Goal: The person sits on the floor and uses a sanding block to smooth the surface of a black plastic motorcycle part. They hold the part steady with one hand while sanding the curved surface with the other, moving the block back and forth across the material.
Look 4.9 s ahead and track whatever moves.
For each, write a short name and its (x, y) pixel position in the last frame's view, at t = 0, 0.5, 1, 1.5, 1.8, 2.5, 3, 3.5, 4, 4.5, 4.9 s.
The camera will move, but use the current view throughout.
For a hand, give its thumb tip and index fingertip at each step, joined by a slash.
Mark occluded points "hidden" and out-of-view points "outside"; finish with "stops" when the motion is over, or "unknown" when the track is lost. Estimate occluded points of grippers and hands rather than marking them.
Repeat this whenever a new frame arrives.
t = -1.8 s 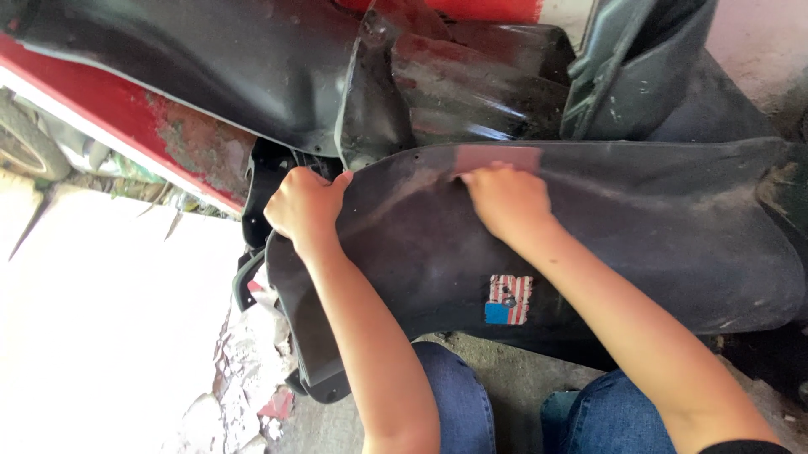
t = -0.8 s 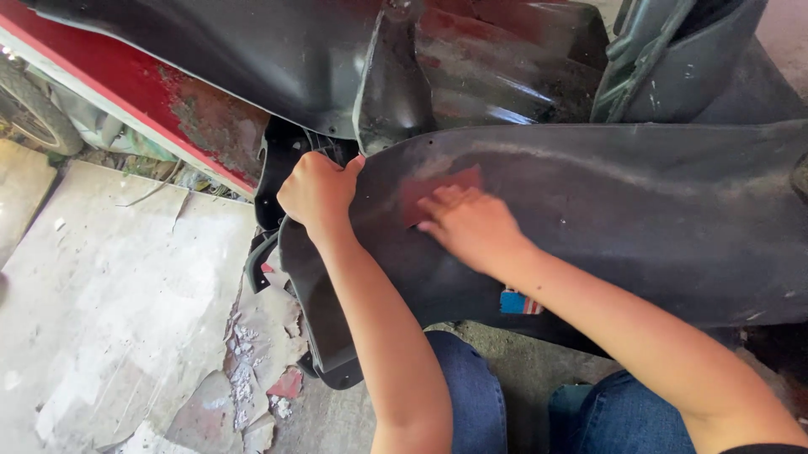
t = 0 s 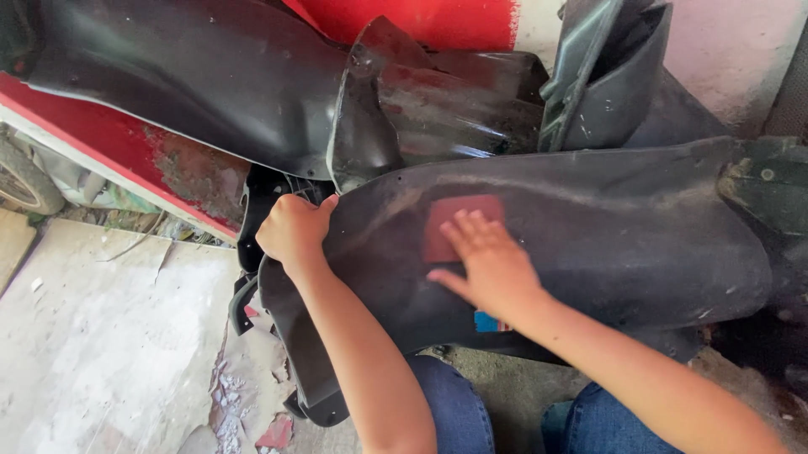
black plastic motorcycle panel with flag sticker: (518, 250) (517, 252) (511, 256) (507, 257) (502, 255) (500, 254) stops
reddish-brown sandpaper piece: (463, 227) (488, 228) (507, 229) (553, 233) (526, 241) (645, 233) (690, 244) (723, 239) (726, 243) (706, 242) (730, 234)
right hand: (427, 285)/(442, 225) (449, 278)/(471, 219) (452, 286)/(495, 219) (495, 293)/(519, 223) (483, 299)/(511, 231) (546, 280)/(581, 217) (621, 270)/(658, 226) (657, 251)/(690, 218) (675, 247)/(697, 223) (665, 257)/(678, 231) (685, 237)/(703, 217)

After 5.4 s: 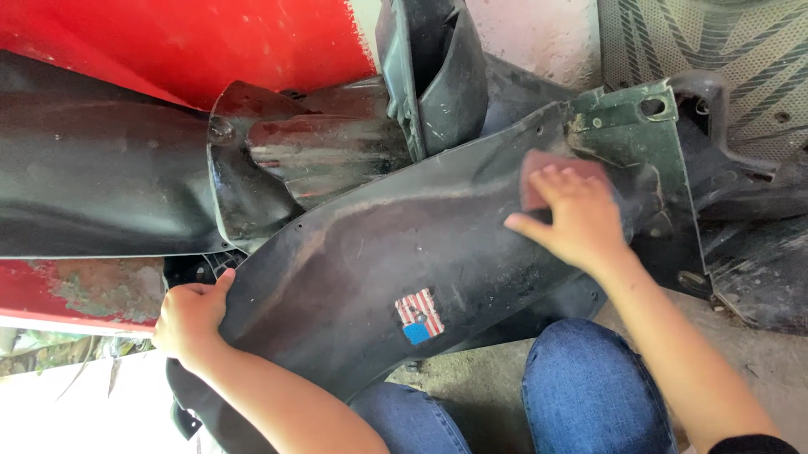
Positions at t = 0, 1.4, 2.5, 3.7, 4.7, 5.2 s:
reddish-brown sandpaper piece: (564, 182) (552, 108) (521, 115) (505, 122) (622, 176) (603, 159)
left hand: (233, 276)/(215, 297) (234, 279)/(216, 298) (231, 281)/(212, 300) (230, 279)/(211, 299) (230, 275)/(212, 296) (181, 366)/(121, 390)
right hand: (515, 217)/(545, 173) (551, 120)/(554, 130) (501, 164)/(537, 120) (493, 175)/(523, 125) (651, 162)/(651, 142) (634, 171)/(629, 156)

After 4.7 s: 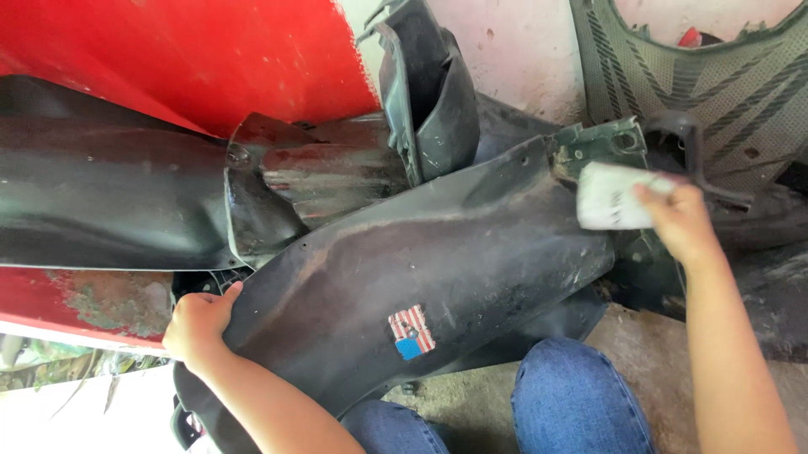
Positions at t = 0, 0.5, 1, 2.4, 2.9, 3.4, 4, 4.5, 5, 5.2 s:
black plastic motorcycle panel with flag sticker: (404, 275) (405, 278) (403, 283) (322, 273) (327, 271) (326, 278) (332, 280) (334, 278) (338, 277) (343, 280)
reddish-brown sandpaper piece: (616, 197) (597, 181) (598, 174) (539, 164) (555, 168) (542, 135) (528, 140) (538, 143) (545, 142) (524, 132)
left hand: (240, 288)/(222, 307) (190, 374)/(132, 396) (205, 414)/(205, 408) (426, 153)/(393, 142) (427, 151)/(396, 147) (431, 157)/(399, 153) (433, 156)/(401, 155) (434, 158)/(405, 157) stops
right hand: (643, 184)/(643, 165) (627, 192)/(622, 178) (627, 187)/(624, 171) (565, 174)/(567, 160) (577, 166)/(580, 160) (582, 138)/(557, 130) (537, 170)/(528, 151) (540, 189)/(521, 165) (548, 188)/(530, 167) (524, 173)/(508, 150)

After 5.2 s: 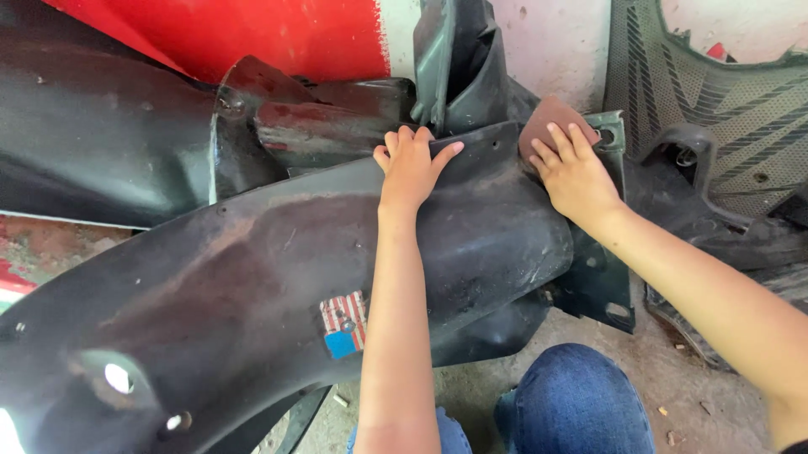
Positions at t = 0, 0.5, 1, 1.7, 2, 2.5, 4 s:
reddish-brown sandpaper piece: (555, 134) (560, 125) (557, 127) (563, 130) (586, 135) (593, 157) (555, 136)
right hand: (548, 177)/(534, 151) (556, 171)/(535, 141) (551, 170)/(535, 143) (559, 180)/(544, 152) (579, 182)/(563, 152) (582, 206)/(570, 180) (556, 180)/(541, 161)

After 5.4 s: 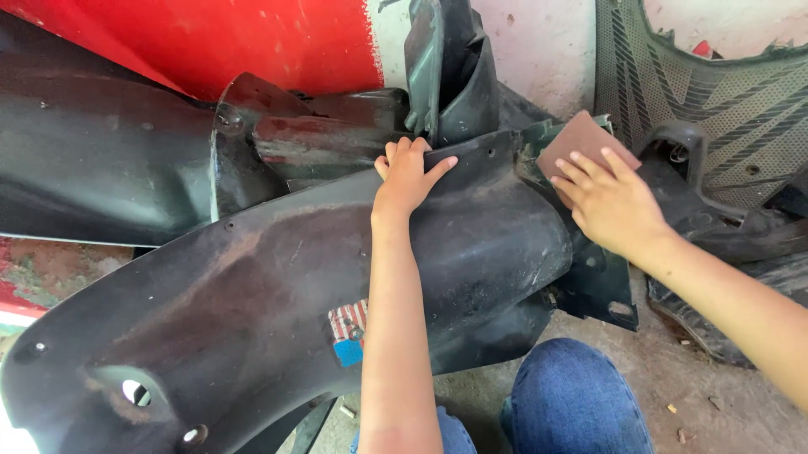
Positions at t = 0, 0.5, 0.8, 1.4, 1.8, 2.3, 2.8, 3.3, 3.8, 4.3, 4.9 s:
reddish-brown sandpaper piece: (586, 154) (618, 186) (620, 193) (608, 225) (550, 226) (510, 230) (482, 222) (473, 221) (472, 220) (456, 229) (459, 228)
right hand: (577, 207)/(560, 172) (599, 238)/(578, 204) (594, 246)/(577, 203) (582, 256)/(578, 225) (520, 256)/(523, 220) (497, 257)/(504, 220) (467, 244)/(475, 211) (467, 235)/(470, 209) (459, 240)/(463, 208) (448, 248)/(456, 212) (450, 253)/(456, 213)

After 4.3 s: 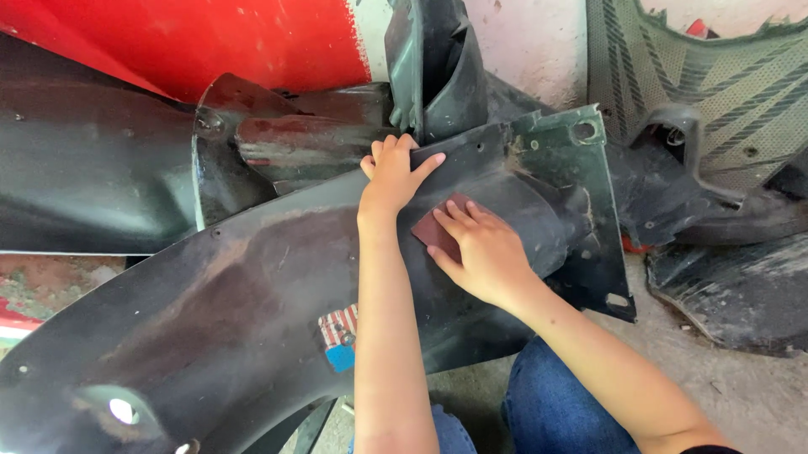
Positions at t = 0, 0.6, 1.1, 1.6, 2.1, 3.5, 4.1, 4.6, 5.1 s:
reddish-brown sandpaper piece: (444, 227) (447, 225) (450, 226) (537, 223) (513, 224) (616, 231) (596, 169) (613, 233) (602, 191)
right hand: (436, 246)/(444, 209) (438, 251)/(443, 211) (442, 255)/(454, 207) (522, 248)/(538, 203) (491, 261)/(513, 203) (634, 261)/(615, 224) (579, 214)/(586, 165) (592, 266)/(618, 228) (582, 230)/(602, 186)

